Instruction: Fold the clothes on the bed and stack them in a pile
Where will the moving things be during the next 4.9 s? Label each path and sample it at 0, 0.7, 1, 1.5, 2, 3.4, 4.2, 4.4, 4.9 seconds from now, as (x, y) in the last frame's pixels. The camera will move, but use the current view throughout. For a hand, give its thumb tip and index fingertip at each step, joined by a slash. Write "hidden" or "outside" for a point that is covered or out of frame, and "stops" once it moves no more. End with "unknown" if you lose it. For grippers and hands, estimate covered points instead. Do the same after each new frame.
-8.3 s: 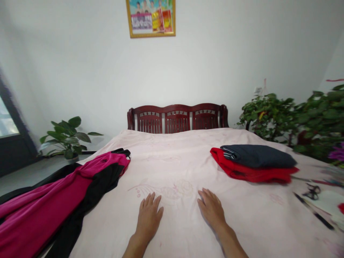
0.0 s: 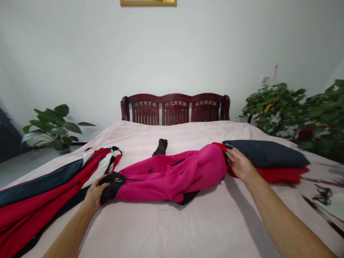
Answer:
magenta and black zip jacket: (169, 178) (164, 181) (164, 182) (165, 182) (167, 185) (178, 189) (184, 192) (185, 198) (183, 197)
left hand: (110, 183)/(106, 173) (111, 186)/(106, 177) (111, 185)/(106, 177) (110, 186)/(105, 177) (111, 186)/(107, 178) (105, 190)/(103, 182) (130, 212)/(140, 200) (118, 239)/(129, 226) (140, 159)/(140, 162)

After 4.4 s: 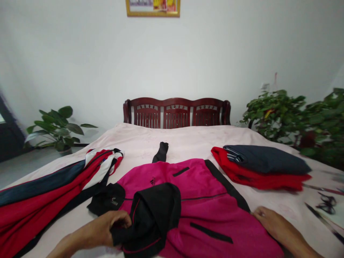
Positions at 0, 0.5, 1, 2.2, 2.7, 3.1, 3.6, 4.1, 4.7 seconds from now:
magenta and black zip jacket: (185, 202) (183, 200) (182, 195) (183, 195) (188, 199) (187, 200) (183, 195) (181, 196) (181, 197)
left hand: (118, 241)/(130, 228) (141, 161)/(141, 164) (154, 156)/(152, 156) (138, 212)/(137, 190) (137, 170)/(142, 162) (174, 169)/(176, 153) (136, 215)/(141, 204) (117, 214)/(121, 220) (141, 213)/(143, 213)
right hand: (253, 210)/(258, 215) (208, 160)/(209, 158) (204, 158)/(207, 157) (236, 200)/(239, 195) (215, 200)/(215, 182) (203, 175)/(202, 170) unknown

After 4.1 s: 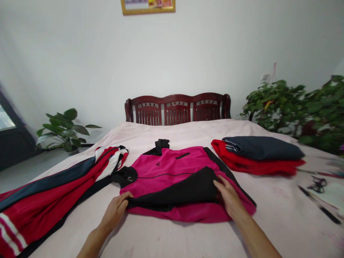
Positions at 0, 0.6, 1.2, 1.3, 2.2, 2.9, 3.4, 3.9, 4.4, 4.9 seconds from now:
magenta and black zip jacket: (183, 183) (183, 183) (180, 183) (178, 182) (176, 179) (176, 180) (175, 179) (178, 178) (176, 178) (179, 179)
left hand: (128, 198)/(131, 204) (148, 198)/(150, 198) (128, 193)/(130, 190) (124, 193)/(127, 190) (133, 182)/(132, 179) (134, 171)/(131, 175) (138, 145)/(137, 146) (163, 189)/(166, 180) (144, 190)/(150, 185) (142, 192)/(148, 180)
right hand: (213, 180)/(215, 174) (174, 166)/(172, 154) (248, 215)/(231, 199) (246, 213)/(231, 202) (228, 184)/(221, 180) (194, 196)/(186, 193) (194, 196)/(187, 193) unknown

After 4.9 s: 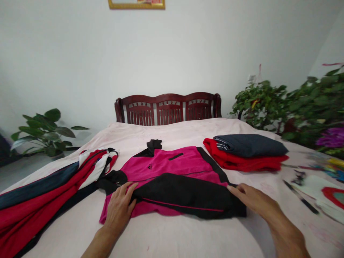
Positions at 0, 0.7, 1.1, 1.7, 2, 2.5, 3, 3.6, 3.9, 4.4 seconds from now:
left hand: (131, 198)/(138, 184) (119, 207)/(126, 206) (118, 211)/(128, 205) (131, 215)/(146, 206) (138, 212)/(143, 210) (164, 204)/(167, 188) (132, 200)/(134, 190) (130, 200)/(128, 202) (126, 201)/(121, 208) (122, 205)/(120, 210)
right hand: (228, 188)/(235, 195) (227, 179)/(226, 178) (236, 177)/(237, 176) (237, 178)/(236, 171) (241, 179)/(238, 173) (208, 186)/(208, 176) (215, 182)/(215, 174) (217, 182)/(216, 175) stops

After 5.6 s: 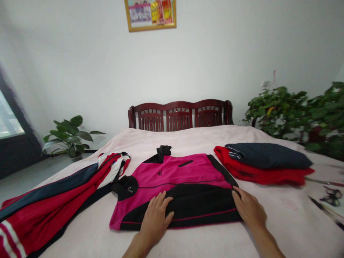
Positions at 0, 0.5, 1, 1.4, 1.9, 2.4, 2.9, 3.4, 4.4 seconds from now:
left hand: (170, 212)/(173, 199) (170, 212)/(172, 199) (170, 212)/(172, 199) (170, 213)/(173, 199) (169, 209)/(172, 197) (151, 160)/(149, 160) (150, 159)/(146, 160) (145, 174)/(141, 175) (166, 166)/(168, 166)
right hand: (235, 190)/(234, 187) (236, 191)/(234, 188) (236, 191)/(235, 188) (236, 191)/(235, 189) (235, 190)/(234, 189) (200, 159)/(197, 155) (201, 155)/(199, 155) (217, 166)/(211, 166) (198, 164)/(195, 164)

